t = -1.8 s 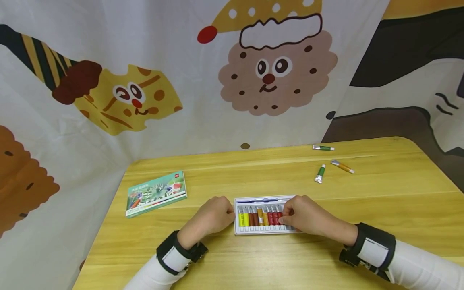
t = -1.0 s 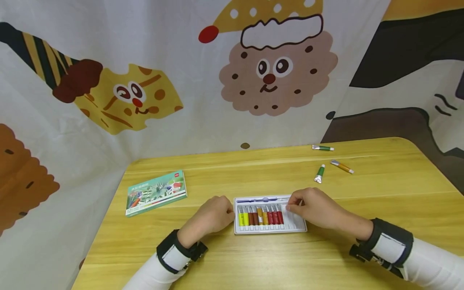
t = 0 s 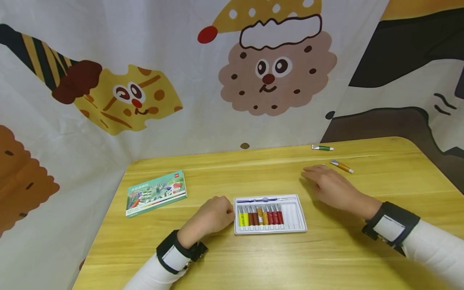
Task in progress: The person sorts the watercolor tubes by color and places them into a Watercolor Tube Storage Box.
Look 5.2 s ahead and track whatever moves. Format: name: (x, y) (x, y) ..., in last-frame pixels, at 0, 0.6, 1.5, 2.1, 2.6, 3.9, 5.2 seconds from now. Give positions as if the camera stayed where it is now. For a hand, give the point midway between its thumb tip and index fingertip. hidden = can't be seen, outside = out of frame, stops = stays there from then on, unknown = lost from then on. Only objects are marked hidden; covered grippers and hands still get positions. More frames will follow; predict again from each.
green paint tube: (319, 174) (318, 176) (305, 183) (288, 203) (288, 209) (284, 214) (286, 217)
right hand: (311, 183) (327, 176) (310, 191) (292, 211) (291, 218) stops

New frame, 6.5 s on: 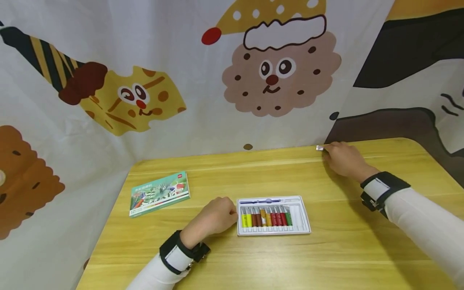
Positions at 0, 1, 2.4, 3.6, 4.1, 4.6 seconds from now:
dark green paint tube: (323, 148) (316, 163) (294, 212) (294, 218) stops
right hand: (328, 153) (319, 167) (295, 216) (299, 220) (300, 224) (299, 213)

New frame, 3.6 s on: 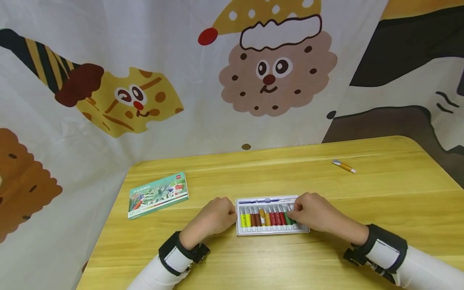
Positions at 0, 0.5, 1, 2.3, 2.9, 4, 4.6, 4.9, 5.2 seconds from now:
ochre paint tube: (344, 167) (344, 167) (344, 167) (342, 166) (336, 166) (298, 213) (298, 219) stops
right hand: (297, 219) (299, 223) (297, 212) (351, 169) (341, 172) (301, 217) stops

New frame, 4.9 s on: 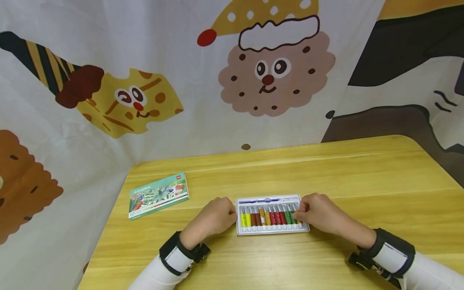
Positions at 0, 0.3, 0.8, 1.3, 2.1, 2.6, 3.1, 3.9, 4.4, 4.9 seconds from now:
ochre paint tube: (298, 218) (298, 219) (312, 202) stops
white paint tube tray: (272, 215) (272, 215) (272, 215) (272, 215) (280, 211) (287, 203) (289, 201) (283, 199) (284, 198) (288, 197)
teal illustrated watercolor box: (158, 196) (158, 196) (158, 196) (158, 196) (159, 195) (163, 195) (184, 200) (218, 202) (224, 201) (227, 202)
right hand: (301, 219) (301, 219) (308, 213) (308, 216) (314, 210) (321, 204) (323, 201) (318, 202) (318, 199) (321, 197)

